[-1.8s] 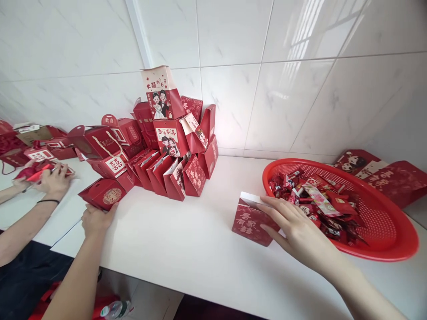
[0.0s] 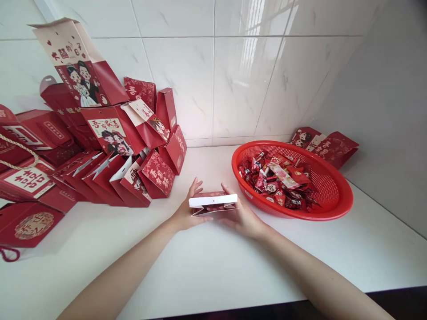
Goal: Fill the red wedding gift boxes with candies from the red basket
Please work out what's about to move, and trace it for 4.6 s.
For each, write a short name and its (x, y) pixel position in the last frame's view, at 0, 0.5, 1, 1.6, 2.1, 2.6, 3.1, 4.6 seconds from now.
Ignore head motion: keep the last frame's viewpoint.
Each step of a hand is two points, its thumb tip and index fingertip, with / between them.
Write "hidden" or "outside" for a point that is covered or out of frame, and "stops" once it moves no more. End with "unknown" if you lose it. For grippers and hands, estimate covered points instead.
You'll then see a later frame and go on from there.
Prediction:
red floral gift box with white flap: (213, 204) (212, 204) (214, 208) (209, 196) (206, 203) (17, 133) hidden (37, 139)
red floral gift box with white flap: (336, 149) (336, 149) (336, 149) (336, 149) (336, 149) (336, 149) (336, 149) (278, 132)
right hand: (221, 222)/(225, 186) (220, 234)/(229, 185) (239, 223)/(229, 186) (221, 208)/(218, 193) (222, 219)/(219, 194) (223, 219)/(217, 200) (223, 219)/(216, 201) (324, 125)/(328, 119)

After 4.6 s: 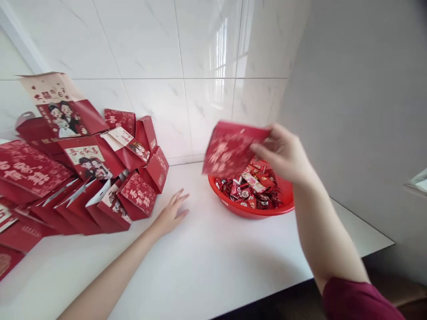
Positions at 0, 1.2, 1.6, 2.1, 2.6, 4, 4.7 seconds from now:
red floral gift box with white flap: (232, 150) (192, 218) (187, 229) (188, 229) (186, 225) (191, 211) (183, 209)
left hand: (188, 209)/(191, 197) (179, 208)/(178, 205) (176, 205)/(171, 209) (180, 207)/(180, 213) (170, 204)/(174, 206) (181, 224)/(193, 199) (178, 223)/(187, 194)
right hand: (256, 144)/(258, 140) (197, 192)/(189, 201) (191, 202)/(190, 209) (191, 204)/(184, 211) (199, 196)/(195, 201) (245, 200)/(235, 201) (247, 187)/(241, 179)

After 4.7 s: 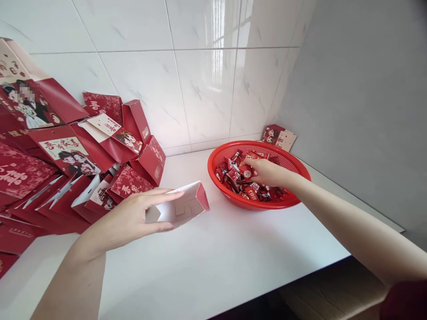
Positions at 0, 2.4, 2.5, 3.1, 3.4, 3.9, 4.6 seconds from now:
red candy packet with round white label: (248, 172) (215, 178) (186, 183) hidden hidden hidden hidden
left hand: (174, 224)/(183, 190) (174, 210)/(185, 183) (172, 209)/(183, 182) (173, 211)/(187, 184) (169, 196)/(184, 179) (169, 192)/(183, 179) (169, 193)/(184, 178)
right hand: (250, 178)/(243, 170) (206, 168)/(203, 163) (193, 177)/(185, 177) (195, 179)/(189, 183) (237, 172)/(233, 176) (259, 181)/(246, 177) (245, 198)/(252, 201)

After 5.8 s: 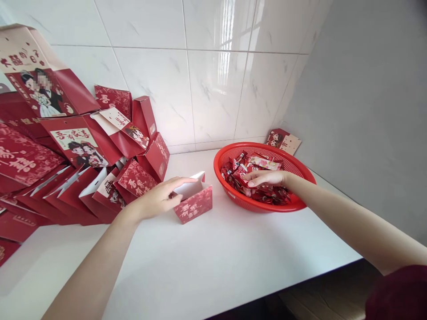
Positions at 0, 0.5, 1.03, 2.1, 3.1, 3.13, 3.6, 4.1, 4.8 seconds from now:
red floral gift box with white flap: (193, 200) (200, 215) (189, 226) (196, 214) (190, 201) (190, 203) (187, 212) (189, 213) (196, 217)
flat orange-red candy packet: hidden hidden hidden hidden (204, 170) (198, 179) (195, 200) (192, 225) (192, 225)
left hand: (182, 195)/(197, 181) (191, 235)/(211, 207) (178, 242)/(203, 217) (183, 229)/(207, 208) (187, 211)/(199, 189) (187, 211)/(198, 189) (180, 210)/(198, 188) (185, 221)/(200, 194) (187, 235)/(209, 207)
right hand: (250, 188)/(250, 191) (244, 179)/(252, 180) (182, 208)/(190, 213) (248, 183)/(249, 180) (221, 179)/(205, 172) (212, 185)/(196, 181) (231, 165)/(224, 173) (226, 182)/(230, 181) (241, 177)/(241, 173)

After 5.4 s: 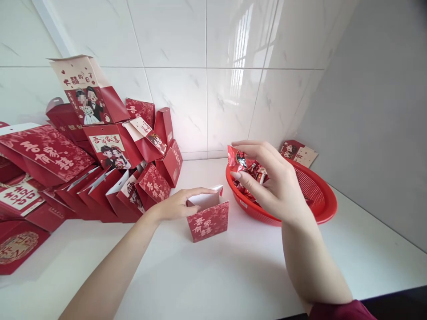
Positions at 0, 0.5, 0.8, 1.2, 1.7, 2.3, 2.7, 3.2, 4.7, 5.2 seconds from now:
red floral gift box with white flap: (207, 217) (207, 220) (207, 220) (205, 228) (208, 234) (211, 233) (205, 215) stops
red, black and white wrapped candy: (238, 159) (220, 193) hidden hidden hidden hidden hidden hidden hidden hidden
left hand: (198, 208)/(218, 192) (204, 218)/(216, 194) (205, 217)/(216, 195) (199, 233)/(217, 192) (199, 236)/(209, 197) (201, 230)/(203, 187) (199, 220)/(201, 192) (196, 224)/(204, 197) (202, 228)/(206, 188) (196, 199)/(203, 190)
right hand: (238, 172)/(231, 154) (220, 203)/(209, 189) (220, 204)/(213, 190) (225, 224)/(206, 189) (229, 224)/(235, 228) (218, 207)/(236, 221) (221, 210)/(234, 224) (223, 205)/(233, 220) (225, 198)/(227, 205) (219, 198)/(220, 203)

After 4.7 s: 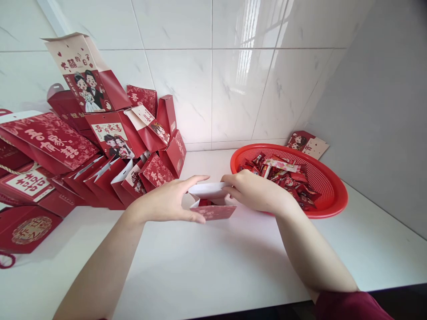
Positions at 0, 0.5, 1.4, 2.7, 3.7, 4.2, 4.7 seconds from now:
red floral gift box with white flap: (211, 203) (208, 204) (208, 205) (208, 205) hidden hidden (68, 146)
left hand: (205, 217)/(210, 178) (199, 188)/(206, 179) (201, 190)/(195, 199) (202, 195)/(192, 202) unknown
right hand: (229, 188)/(231, 195) (222, 188)/(223, 193) (215, 188)/(213, 192) (214, 194)/(222, 198) (232, 177)/(227, 178) (240, 177)/(238, 179) (248, 177)/(244, 179)

